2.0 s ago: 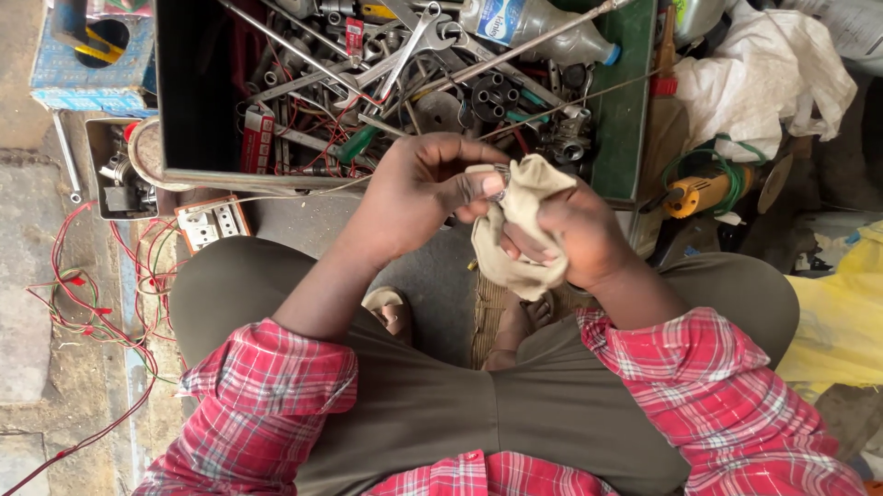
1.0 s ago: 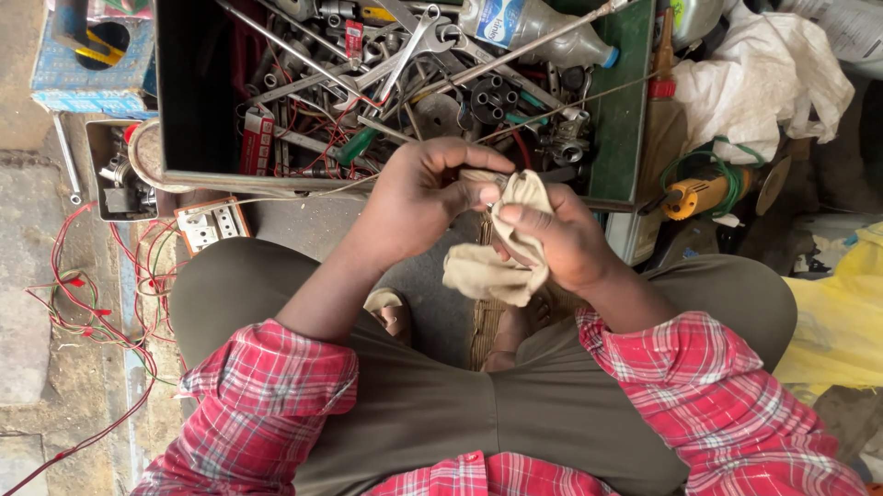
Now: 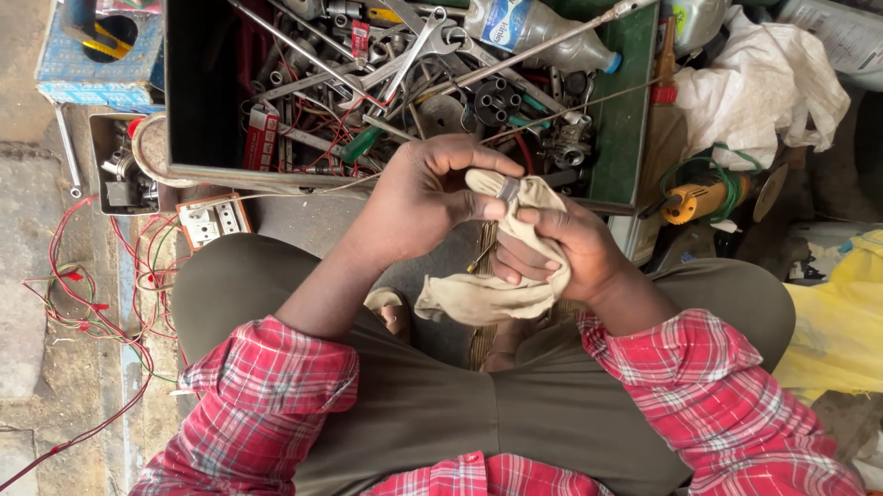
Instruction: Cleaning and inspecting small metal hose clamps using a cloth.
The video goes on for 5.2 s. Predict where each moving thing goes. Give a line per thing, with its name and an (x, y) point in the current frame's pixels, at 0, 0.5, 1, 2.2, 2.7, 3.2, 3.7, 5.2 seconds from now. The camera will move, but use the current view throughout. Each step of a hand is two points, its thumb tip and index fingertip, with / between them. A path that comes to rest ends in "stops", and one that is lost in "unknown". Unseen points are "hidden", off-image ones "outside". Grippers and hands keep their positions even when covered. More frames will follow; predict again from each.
small ribbed metal ring: (509, 190) (471, 176) (475, 141) (484, 182) (478, 164) (504, 180) (507, 180) (492, 172)
small beige cloth: (508, 269) (503, 190) (505, 214) (511, 256) (527, 201) (536, 186) (533, 189) (510, 229)
left hand: (500, 209)/(514, 176) (490, 157)/(466, 183) (465, 134)/(467, 131) (494, 164)/(494, 178) (478, 146)/(481, 145) (506, 192)/(500, 187) (510, 194)/(500, 186) (494, 194)/(511, 154)
right hand: (529, 211)/(507, 220) (507, 214)/(509, 200) (504, 204)/(498, 188) (519, 213)/(499, 195) (531, 186)/(521, 171) (519, 189)/(527, 171) (521, 192)/(521, 175) (513, 216)/(502, 184)

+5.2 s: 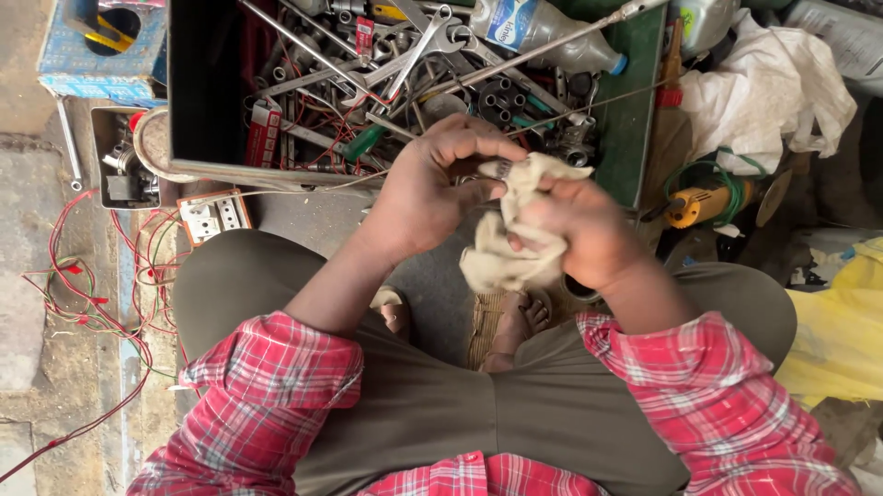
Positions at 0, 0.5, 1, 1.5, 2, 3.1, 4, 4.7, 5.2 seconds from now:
small ribbed metal ring: (502, 169) (497, 175) (480, 143) (487, 161) hidden (518, 155) hidden hidden hidden
small beige cloth: (517, 227) (526, 208) (531, 188) (524, 197) (537, 180) (538, 182) (523, 209) (517, 212) (517, 216)
left hand: (503, 191)/(522, 152) (508, 163)/(512, 158) (486, 160)/(490, 127) (501, 184)/(474, 179) (506, 173)/(495, 168) (508, 175)/(509, 161) (505, 201)/(509, 186) (511, 208)/(516, 202) (521, 211)/(521, 206)
right hand: (521, 215)/(510, 182) (522, 220)/(497, 184) (519, 204)/(521, 194) (521, 194)/(509, 178) (519, 208)/(521, 171) (572, 169)/(560, 165) (538, 174)/(543, 174) (530, 184)/(541, 194) (522, 192)/(548, 202)

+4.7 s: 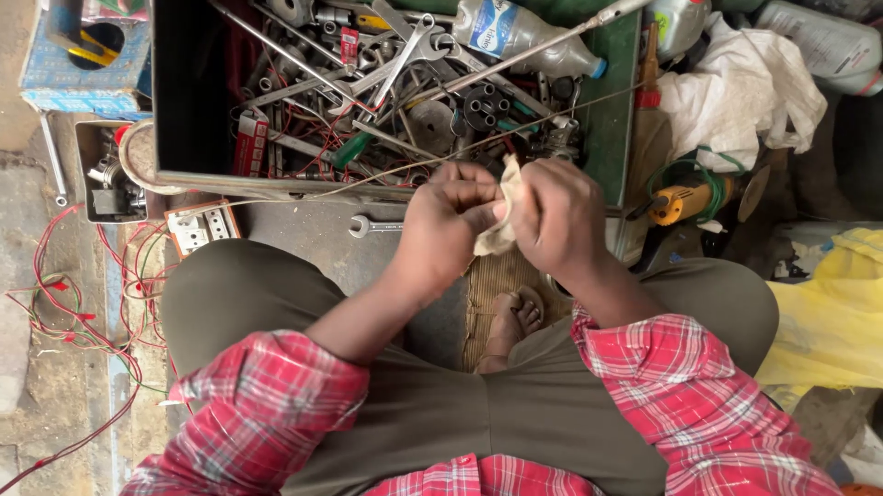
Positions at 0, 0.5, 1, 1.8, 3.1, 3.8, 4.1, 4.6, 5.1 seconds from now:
small beige cloth: (504, 214) (504, 218) (518, 218) (489, 176) (489, 127) (491, 129) (490, 131) (489, 134) (504, 115)
left hand: (498, 210)/(503, 204) (507, 212)/(507, 208) (513, 218)/(520, 192) (467, 145)/(459, 150) (454, 118)/(448, 106) (455, 108)/(439, 110) (447, 119)/(442, 106) (457, 111)/(438, 117) (441, 96)/(427, 98)
right hand: (515, 186)/(527, 195) (508, 194)/(533, 203) (532, 174)/(514, 180) (523, 111)/(508, 119) outside outside (492, 2)/outside (495, 5)/outside (516, 30)/(523, 8)

